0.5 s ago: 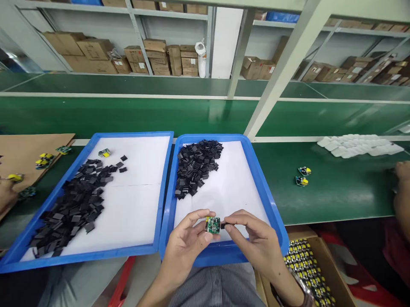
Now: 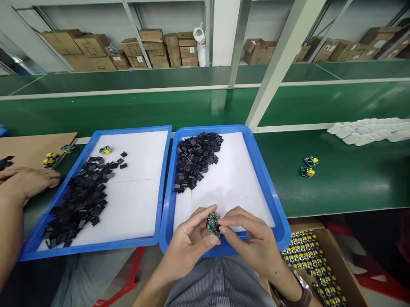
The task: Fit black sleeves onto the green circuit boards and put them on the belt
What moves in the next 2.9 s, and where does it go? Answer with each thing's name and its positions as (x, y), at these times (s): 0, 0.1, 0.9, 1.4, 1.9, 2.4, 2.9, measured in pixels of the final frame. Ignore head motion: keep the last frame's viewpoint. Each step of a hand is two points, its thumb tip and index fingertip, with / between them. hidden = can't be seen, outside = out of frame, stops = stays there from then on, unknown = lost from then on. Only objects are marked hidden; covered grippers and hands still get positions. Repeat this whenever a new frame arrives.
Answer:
small green circuit board with yellow transformer: (213, 224) (214, 223) (218, 231) (220, 229) (220, 227) (217, 239) (216, 237)
black sleeve: (220, 226) (219, 225) (223, 229) (226, 230) (226, 229) (222, 242) (219, 237)
left hand: (216, 234)/(217, 207) (216, 234)/(216, 208) (221, 238)/(223, 218) (222, 235)/(226, 215) (222, 234)/(226, 213) (223, 250)/(223, 227) (223, 248)/(224, 226)
right hand: (224, 228)/(218, 224) (224, 228)/(218, 224) (227, 231)/(225, 238) (227, 228)/(225, 234) (225, 226)/(223, 231) (226, 245)/(221, 225) (220, 236)/(219, 224)

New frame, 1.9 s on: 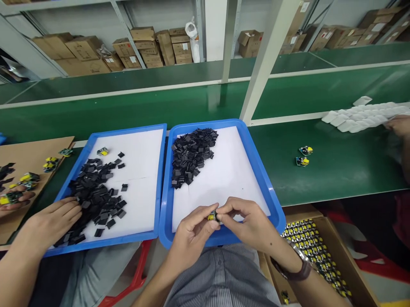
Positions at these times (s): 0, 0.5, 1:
small green circuit board with yellow transformer: (213, 217) (211, 227) (211, 226)
black sleeve: (217, 217) (216, 229) (215, 225)
left hand: (217, 224)/(220, 204) (217, 238)/(216, 217) (218, 237)/(218, 216)
right hand: (220, 216)/(217, 221) (219, 233)/(214, 215) (214, 226)/(214, 215)

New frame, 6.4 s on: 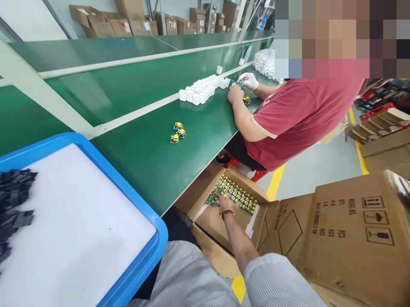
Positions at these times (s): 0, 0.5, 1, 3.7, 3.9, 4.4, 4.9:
stack of circuit board panels: (215, 199) (220, 201) (228, 206) (72, 204) stops
strip of circuit boards: hidden hidden hidden (221, 199) (146, 221) outside outside

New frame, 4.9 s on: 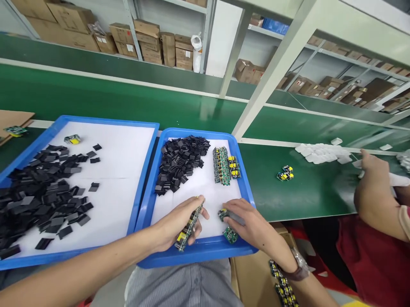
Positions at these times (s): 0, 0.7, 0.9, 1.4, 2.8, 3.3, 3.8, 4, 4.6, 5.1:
strip of circuit boards: (190, 226) (211, 226) (214, 221) (201, 229) (213, 218) (203, 214) (194, 210) (198, 208) hidden hidden
left hand: (207, 198)/(209, 215) (222, 220)/(219, 220) (211, 206)/(211, 211) (208, 196)/(212, 204) (218, 208)/(212, 230) (201, 196)/(200, 206) (200, 187)/(203, 195) (200, 189)/(204, 202) (211, 209)/(208, 188) (210, 188)/(215, 189)
right hand: (226, 218)/(221, 205) (211, 235)/(205, 214) (210, 227)/(208, 214) (201, 235)/(194, 224) (220, 215)/(210, 204) (207, 206)/(203, 197) (197, 213)/(186, 205) (201, 215)/(192, 199) (233, 183)/(231, 172) (219, 186)/(223, 169)

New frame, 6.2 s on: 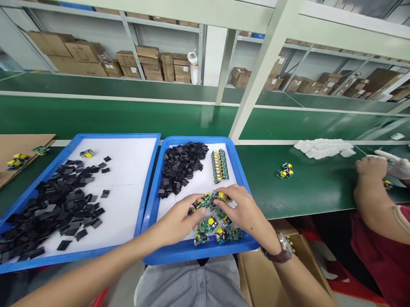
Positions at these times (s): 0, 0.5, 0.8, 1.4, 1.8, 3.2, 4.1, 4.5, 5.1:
strip of circuit boards: (208, 200) (204, 204) (203, 204) (200, 204) (198, 201) hidden hidden hidden hidden
strip of circuit boards: hidden hidden hidden hidden hidden hidden hidden (216, 165) (203, 207)
left hand: (209, 207)/(212, 196) (204, 206)/(204, 197) (203, 209)/(201, 190) (196, 210)/(200, 190) (192, 206)/(197, 195) (206, 249)/(216, 194) (218, 176)/(221, 164) (224, 159)/(223, 154) (225, 199)/(224, 206)
right hand: (217, 200)/(215, 190) (208, 205)/(205, 192) (205, 207)/(204, 197) (199, 211)/(194, 197) (198, 206)/(200, 200) (239, 234)/(229, 197) (223, 176)/(222, 166) (231, 182)/(227, 168) (223, 199)/(215, 181)

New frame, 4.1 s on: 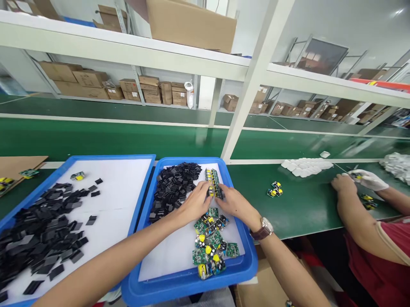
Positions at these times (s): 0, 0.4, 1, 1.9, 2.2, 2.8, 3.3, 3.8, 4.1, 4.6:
strip of circuit boards: hidden (210, 186) (196, 231) (222, 213) (222, 221) (219, 220) (219, 216) (210, 214) (211, 219) hidden
left hand: (212, 197)/(215, 184) (217, 181)/(216, 175) (217, 222)/(217, 230) (222, 218)/(224, 210) (225, 225)/(230, 216) (231, 234)/(225, 200) (220, 205)/(217, 194) (210, 199)/(215, 201) (213, 196)/(221, 199) (215, 247)/(214, 217)
right hand: (218, 197)/(216, 187) (224, 203)/(220, 190) (216, 222)/(209, 204) (232, 223)/(233, 214) (231, 229)/(233, 220) (236, 235)/(235, 212) (223, 225)/(221, 213) (217, 235)/(216, 215) (217, 226)/(207, 212) (223, 230)/(219, 211)

